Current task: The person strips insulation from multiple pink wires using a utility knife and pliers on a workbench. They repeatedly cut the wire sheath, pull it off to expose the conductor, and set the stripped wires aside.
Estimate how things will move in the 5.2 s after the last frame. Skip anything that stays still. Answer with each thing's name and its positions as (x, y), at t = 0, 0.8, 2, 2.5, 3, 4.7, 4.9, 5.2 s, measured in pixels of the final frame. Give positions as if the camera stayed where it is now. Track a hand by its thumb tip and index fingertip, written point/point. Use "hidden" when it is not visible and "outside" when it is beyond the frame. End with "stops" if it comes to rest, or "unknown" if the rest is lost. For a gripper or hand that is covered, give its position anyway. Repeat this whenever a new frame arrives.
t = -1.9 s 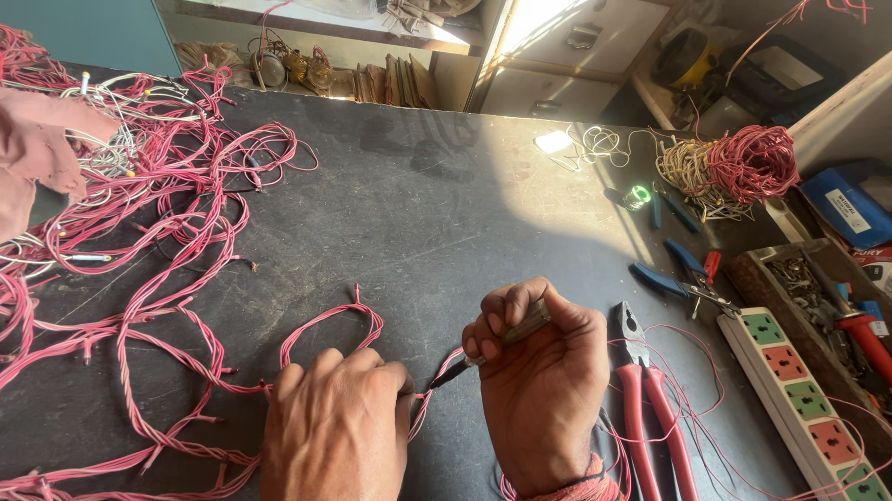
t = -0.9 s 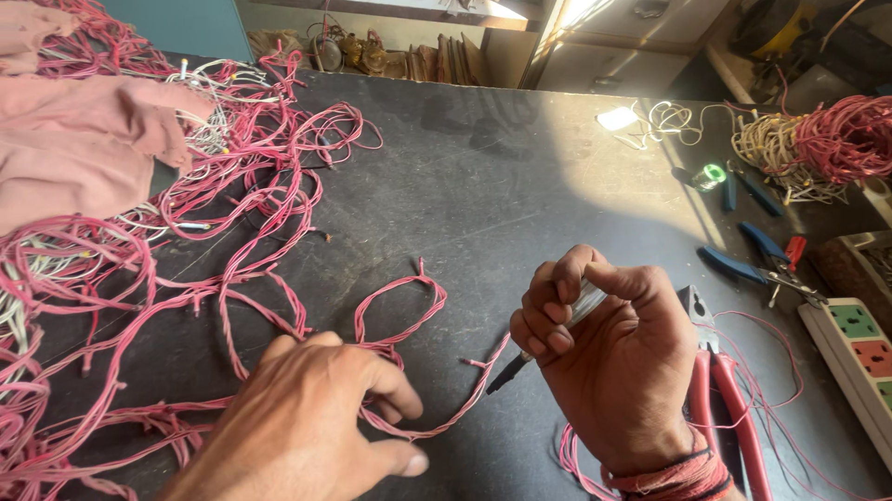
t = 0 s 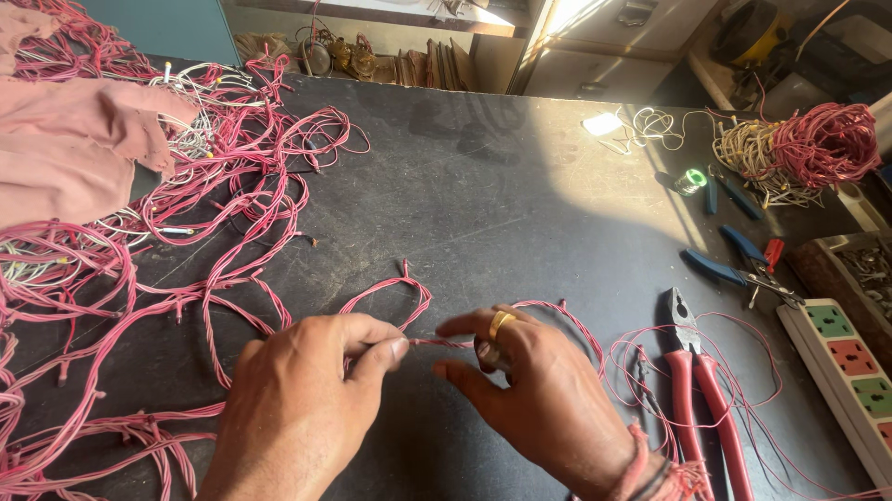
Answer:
tester screwdriver with clear handle and black shaft: (489, 355) (501, 396) (514, 342) (530, 328) (522, 332) stops
twisted pink string-light wire: (421, 342) (447, 412) (451, 383) stops
left hand: (397, 344)/(389, 346) (441, 393)/(443, 379) (437, 382)/(430, 374) (437, 379)/(424, 379) (438, 381)/(424, 383) (438, 386)/(425, 392) stops
right hand: (445, 373)/(445, 334) (474, 413)/(463, 401) (484, 345)/(480, 333) (613, 272)/(577, 305) (597, 279)/(564, 315) stops

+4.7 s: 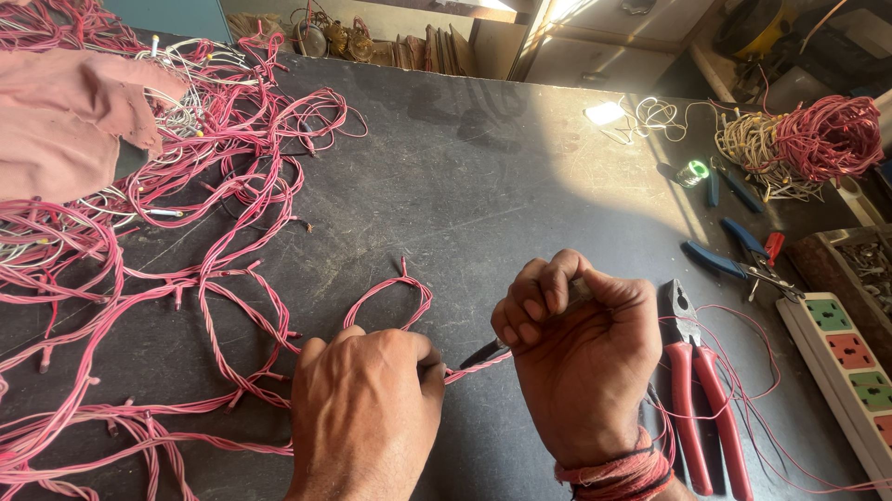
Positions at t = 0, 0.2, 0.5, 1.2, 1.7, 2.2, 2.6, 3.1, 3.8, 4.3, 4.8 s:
tester screwdriver with clear handle and black shaft: (524, 327) (524, 328) (526, 327) (517, 325) (513, 319) (507, 317) (516, 313) (520, 321) stops
left hand: (439, 377)/(426, 382) (439, 377)/(426, 383) (440, 376)/(426, 381) (434, 383)/(422, 378) (431, 381)/(425, 381) (417, 363)/(424, 368) (422, 360)/(426, 364) (436, 383)/(430, 376) (433, 380)/(425, 368) (433, 386)/(427, 379) (432, 383)/(425, 376)
right hand: (601, 272)/(566, 308) (603, 271)/(568, 307) (603, 269)/(567, 305) (582, 265)/(550, 297) (574, 257)/(527, 281) (572, 260)/(520, 268) (580, 259)/(525, 260) (589, 262)/(556, 293) (599, 261)/(569, 291) (595, 261)/(569, 292) (591, 259)/(563, 290)

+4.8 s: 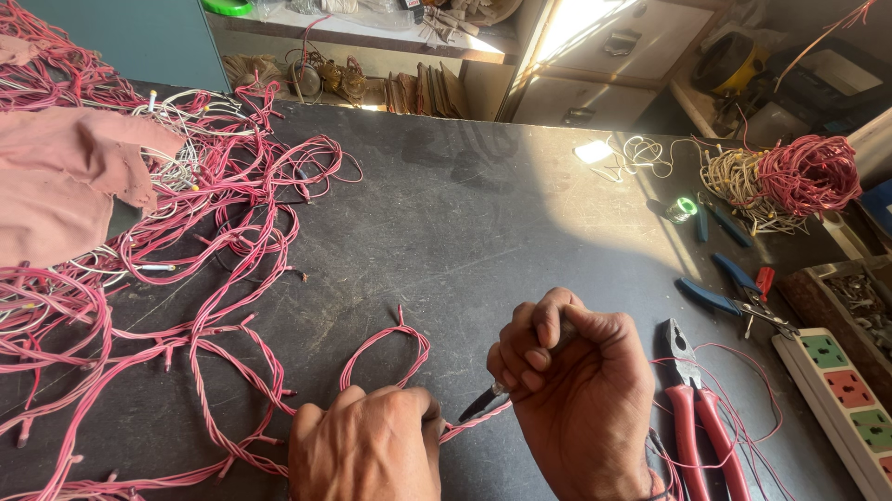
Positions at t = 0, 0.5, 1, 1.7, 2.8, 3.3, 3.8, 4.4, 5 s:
right hand: (580, 310)/(554, 344) (570, 305)/(542, 333) (568, 305)/(535, 327) (574, 302)/(545, 324) (568, 305)/(538, 329) (571, 304)/(540, 327) (570, 307)/(539, 328) (568, 307)/(533, 327) (575, 307)/(542, 327)

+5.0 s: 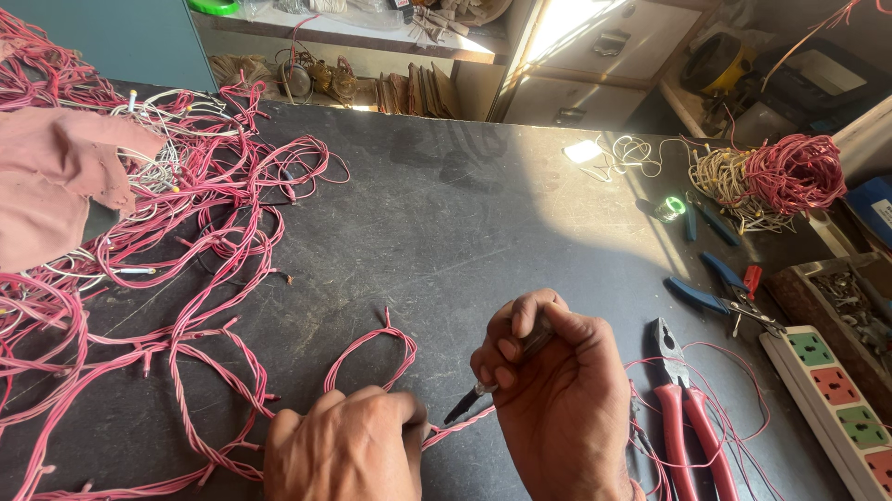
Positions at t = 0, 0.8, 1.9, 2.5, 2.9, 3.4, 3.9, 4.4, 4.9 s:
tester screwdriver with clear handle and black shaft: (496, 372) (497, 373) (502, 371) (617, 310) (507, 377) (504, 381) (560, 340) (606, 340) (611, 341)
twisted pink string-light wire: (432, 437) (432, 436) (432, 437) (417, 402) (408, 385) (426, 381) (425, 380) (418, 383) (408, 378)
left hand: (411, 436)/(408, 431) (411, 435)/(408, 427) (408, 435)/(407, 429) (391, 410)/(384, 396) (376, 389)/(368, 382) (418, 411)/(406, 372) (402, 405)/(397, 387) (385, 411)/(378, 390) (363, 413)/(358, 396)
right hand: (560, 310)/(527, 331) (564, 312)/(533, 337) (571, 309)/(539, 332) (554, 310)/(542, 304) (452, 394)/(448, 374) (461, 387)/(452, 371) (514, 350)/(496, 324) (553, 347)/(560, 332) (556, 340)/(558, 331)

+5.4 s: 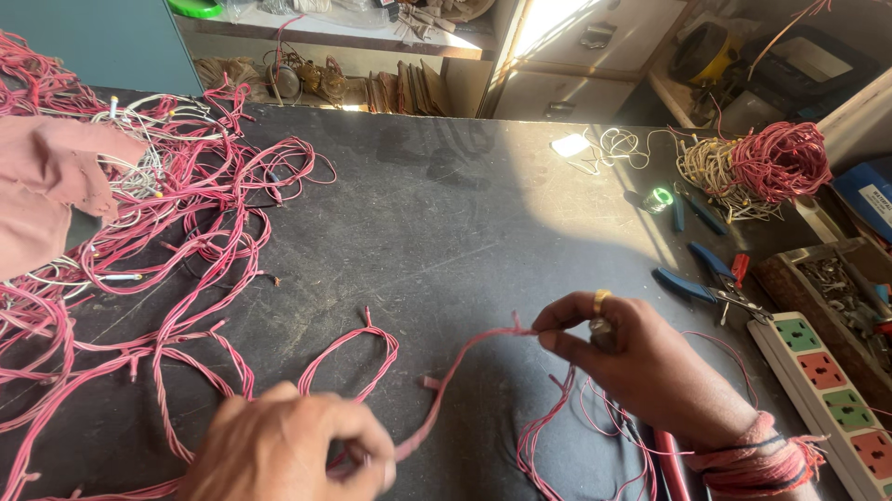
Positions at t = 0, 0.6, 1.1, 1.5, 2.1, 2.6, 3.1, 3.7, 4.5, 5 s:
tester screwdriver with clear handle and black shaft: (602, 334) (523, 386) (497, 400) (524, 351) (486, 369) (488, 369) (486, 368) (489, 366) (480, 367) (481, 368)
twisted pink string-light wire: (414, 440) (437, 431) stops
left hand: (380, 474)/(374, 464) (426, 421)/(424, 401) (427, 418)/(419, 419) (423, 418)/(409, 406) (415, 423)/(407, 417) (416, 428)/(406, 427) (417, 426)/(407, 429) (417, 430)/(408, 423) (422, 435)/(407, 412) (415, 431)/(405, 422)
right hand: (532, 341)/(529, 335) (465, 421)/(450, 404) (453, 433)/(454, 411) (477, 368)/(474, 356) (556, 309)/(524, 341) (560, 310)/(525, 343) (559, 310)/(525, 343) (557, 313)/(521, 343) (543, 308)/(499, 333) (544, 309)/(501, 331)

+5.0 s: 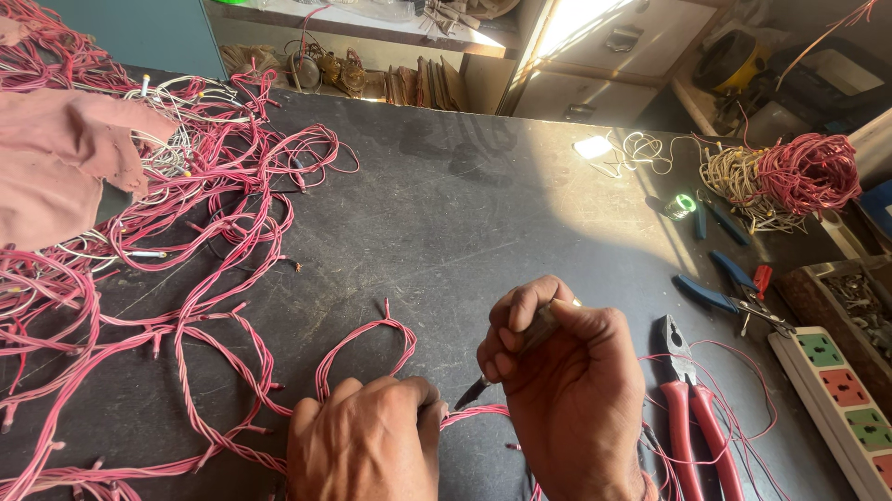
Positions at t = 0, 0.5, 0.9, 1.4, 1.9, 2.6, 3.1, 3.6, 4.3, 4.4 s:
tester screwdriver with clear handle and black shaft: (506, 359) (509, 359) (517, 360) (522, 359) (532, 354) (556, 345) (556, 340) stops
twisted pink string-light wire: (452, 416) (450, 417) (453, 417) (453, 415) (458, 411) (454, 410) (460, 394) (461, 391) stops
left hand: (431, 421)/(420, 411) (430, 419)/(421, 406) (422, 408)/(427, 401) (428, 411)/(423, 401) (425, 416)/(426, 408) (427, 411)/(427, 400) (442, 392)/(436, 382) (442, 390)/(435, 380) stops
right hand: (570, 304)/(527, 324) (577, 304)/(535, 326) (592, 304)/(548, 326) (603, 301)/(566, 324) (612, 303)/(577, 313) (639, 298)/(616, 308) (651, 291)/(629, 302) (652, 290)/(631, 300) (644, 294)/(626, 300) (645, 294)/(627, 299)

